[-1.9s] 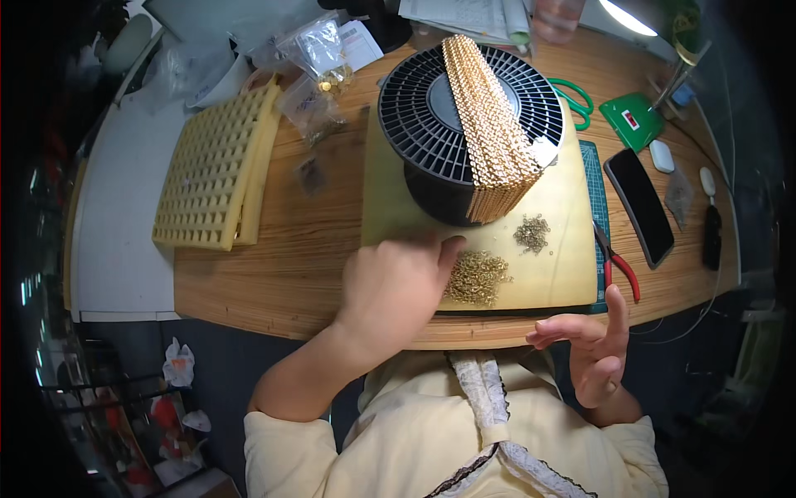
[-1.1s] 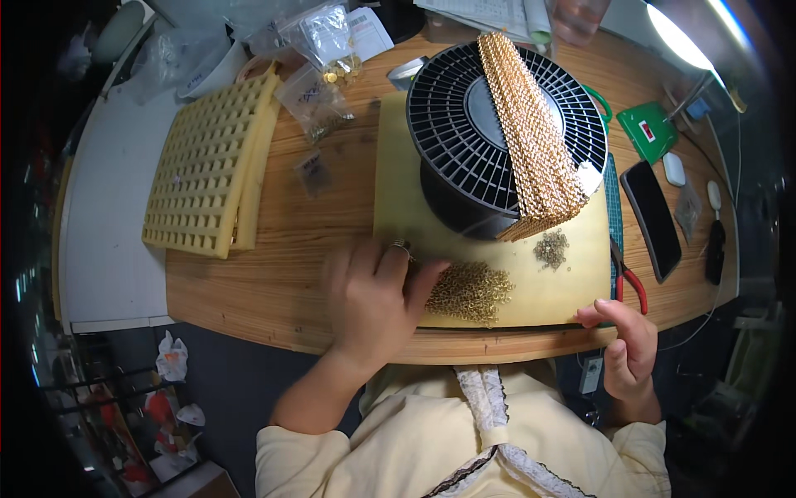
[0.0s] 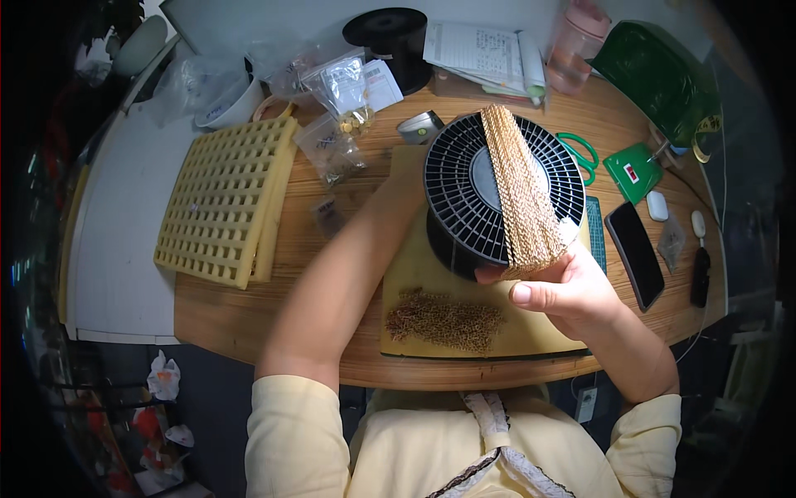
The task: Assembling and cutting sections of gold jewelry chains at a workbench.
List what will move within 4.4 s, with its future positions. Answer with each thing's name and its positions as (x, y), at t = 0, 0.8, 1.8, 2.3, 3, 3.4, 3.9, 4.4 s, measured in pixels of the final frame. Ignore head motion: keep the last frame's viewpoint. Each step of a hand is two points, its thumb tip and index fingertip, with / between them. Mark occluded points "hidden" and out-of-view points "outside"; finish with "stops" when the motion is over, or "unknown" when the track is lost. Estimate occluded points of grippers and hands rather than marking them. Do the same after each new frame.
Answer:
red-handled pliers: (609, 308) (609, 308) (585, 333) (569, 335) (542, 337) (545, 347) stops
left hand: (469, 133)/(471, 135) (425, 277)/(424, 269) (456, 306)/(457, 292) (453, 308)/(459, 300) (503, 329)/(495, 318) (499, 335)/(493, 329) (491, 338)/(514, 300) (475, 328)/(503, 307)
right hand: (513, 295)/(491, 225) (616, 313)/(618, 292) (588, 349)/(587, 314) unknown

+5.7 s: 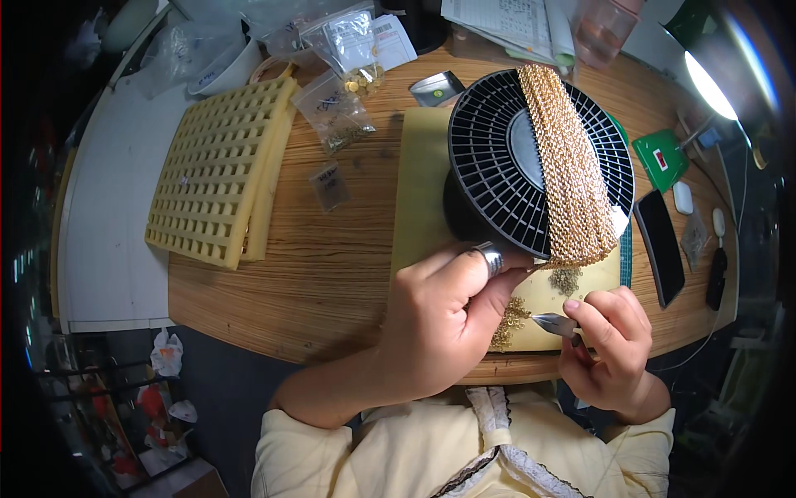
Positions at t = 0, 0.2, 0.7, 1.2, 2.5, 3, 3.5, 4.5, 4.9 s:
red-handled pliers: (568, 330) (567, 328) (564, 324) (568, 330) (562, 310) (559, 314) (551, 324) (602, 319) (597, 318)
gold chain strand: hidden hidden (546, 203) (543, 197) (543, 195) (540, 194) (536, 194) (514, 193) (514, 193)
left hand: (515, 276)/(512, 262) (518, 270)/(513, 262) (514, 287)/(514, 273) (519, 297)/(522, 291) (487, 298)/(511, 253) (476, 302)/(508, 258) (457, 298)/(480, 241) (460, 269)/(447, 271) (489, 301)/(481, 298)

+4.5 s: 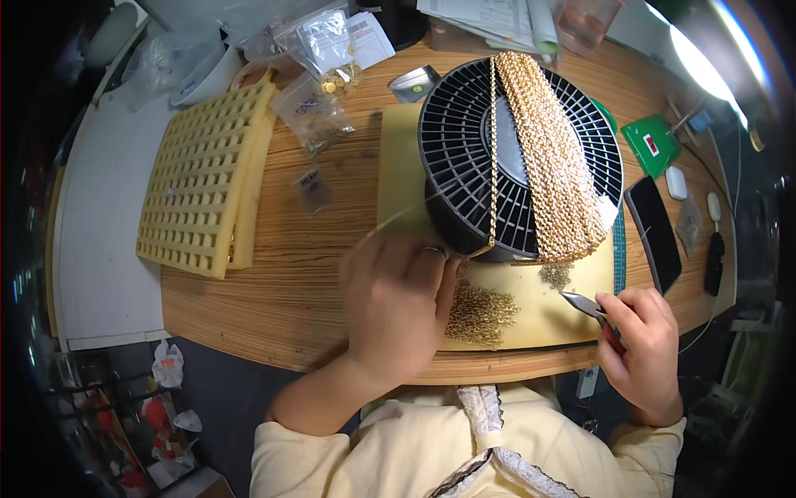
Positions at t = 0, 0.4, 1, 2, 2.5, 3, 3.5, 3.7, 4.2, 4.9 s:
red-handled pliers: (596, 311) (591, 310) (578, 310) (558, 352) (552, 334) (551, 334) (547, 330) (552, 334) (551, 338) (556, 323)
left hand: (446, 267)/(433, 270) (478, 298)/(470, 296) (472, 298)/(481, 292) (505, 335)/(513, 317) (499, 328)/(497, 322) (499, 330)/(508, 304) (485, 330)/(506, 305) (487, 310)/(506, 297) (492, 315)/(494, 314) (493, 271)/(491, 254)
right hand: (606, 335)/(604, 300) (603, 334)/(601, 299) (597, 334)/(589, 295) (560, 377)/(544, 334) (561, 350)/(552, 307) (558, 351)/(549, 308) (562, 341)/(556, 302) (556, 353)/(548, 310) (555, 357)/(541, 317) (562, 339)/(555, 298)

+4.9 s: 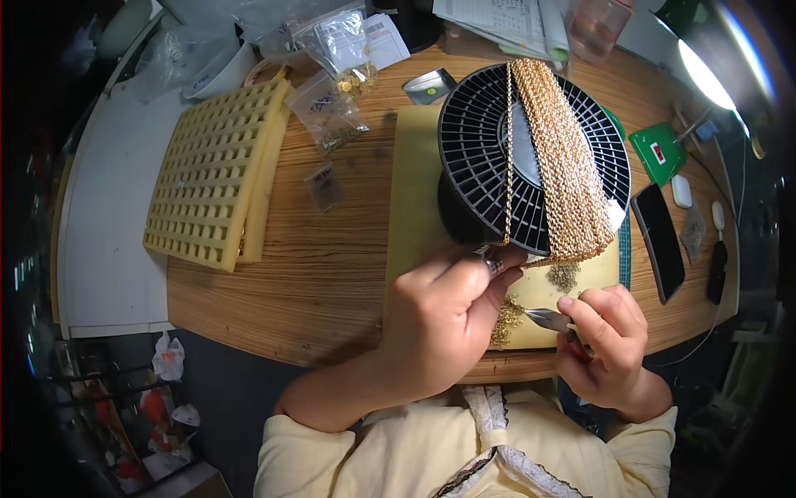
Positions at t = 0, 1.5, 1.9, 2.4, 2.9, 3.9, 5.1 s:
red-handled pliers: (563, 325) (564, 316) (554, 318) (546, 320) (545, 324) (592, 307) (563, 332)
gold chain strand: (535, 261) (529, 206) (531, 209) (530, 210) (530, 210) (456, 121) hidden
left hand: (504, 271)/(503, 254) (492, 298)/(499, 287) (482, 307)/(506, 268) (480, 308)/(500, 248) (476, 298)/(482, 238) (483, 298)/(480, 293) (513, 322)/(514, 308)
right hand: (568, 342)/(563, 300) (561, 341)/(554, 297) (565, 327)/(559, 288) (555, 335)/(549, 293) (547, 343)/(540, 298) (607, 331)/(604, 294) (578, 351)/(570, 304)

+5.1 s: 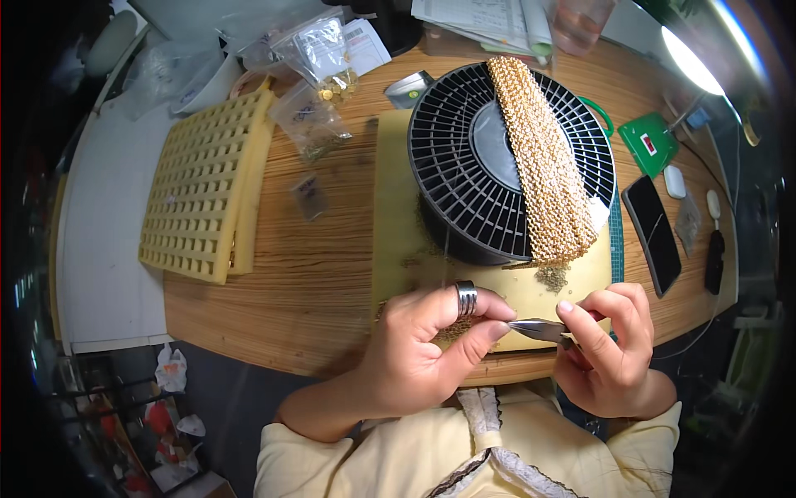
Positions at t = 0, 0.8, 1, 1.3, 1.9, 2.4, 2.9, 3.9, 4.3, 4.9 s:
red-handled pliers: (553, 332) (547, 336) (542, 330) (547, 332) (552, 335) (554, 323) (552, 323) (546, 323) (544, 323) (537, 322)
gold chain strand: hidden hidden hidden hidden hidden (527, 264) (522, 277) (523, 271) (514, 275) (512, 275)
left hand: (499, 325)/(500, 311) (489, 317)/(508, 283) (472, 329)/(493, 297) (484, 310)/(496, 284) (487, 316)/(494, 306) (497, 273)/(496, 259) (493, 298)/(496, 288) (474, 322)/(500, 277) (478, 323)/(496, 261) (461, 318)/(479, 256)
right hand: (571, 351)/(558, 305) (556, 356)/(541, 314) (558, 343)/(549, 305) (556, 353)/(543, 310) (554, 355)/(541, 312) (559, 341)/(551, 299) (554, 341)/(544, 300) (559, 332)/(548, 296) (554, 331)/(543, 295) (548, 338)/(536, 293)

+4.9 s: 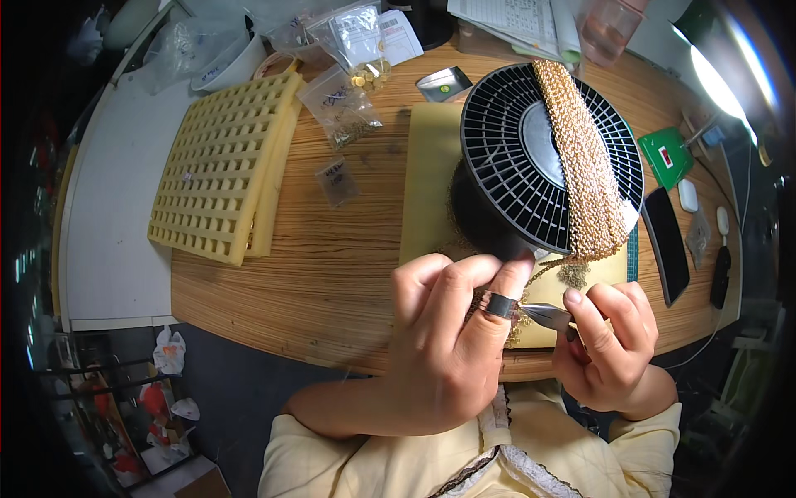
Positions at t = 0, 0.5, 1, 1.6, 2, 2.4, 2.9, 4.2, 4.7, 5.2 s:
red-handled pliers: (560, 320) (573, 317) (611, 315) (596, 311) (587, 328) (571, 345) (571, 337) (572, 337) (580, 325) (579, 319)
gold chain strand: (542, 271) (509, 261) (477, 81) (439, 242) stops
left hand: (490, 312)/(517, 250) (447, 259)/(437, 196) (481, 300)/(473, 299) (486, 293)/(488, 285) (507, 309)/(515, 301) (530, 336)/(537, 309) (536, 336)/(542, 312) (519, 302)/(527, 294) (518, 300)/(527, 292) (530, 276)/(532, 262)
right hand: (567, 337)/(564, 290) (579, 337)/(578, 290) (617, 338)/(617, 300) (611, 336)/(608, 300) (595, 349)/(589, 309) (572, 372)/(562, 327) (583, 354)/(577, 310) (575, 359)/(569, 314) (576, 348)/(575, 304) (578, 338)/(578, 294)

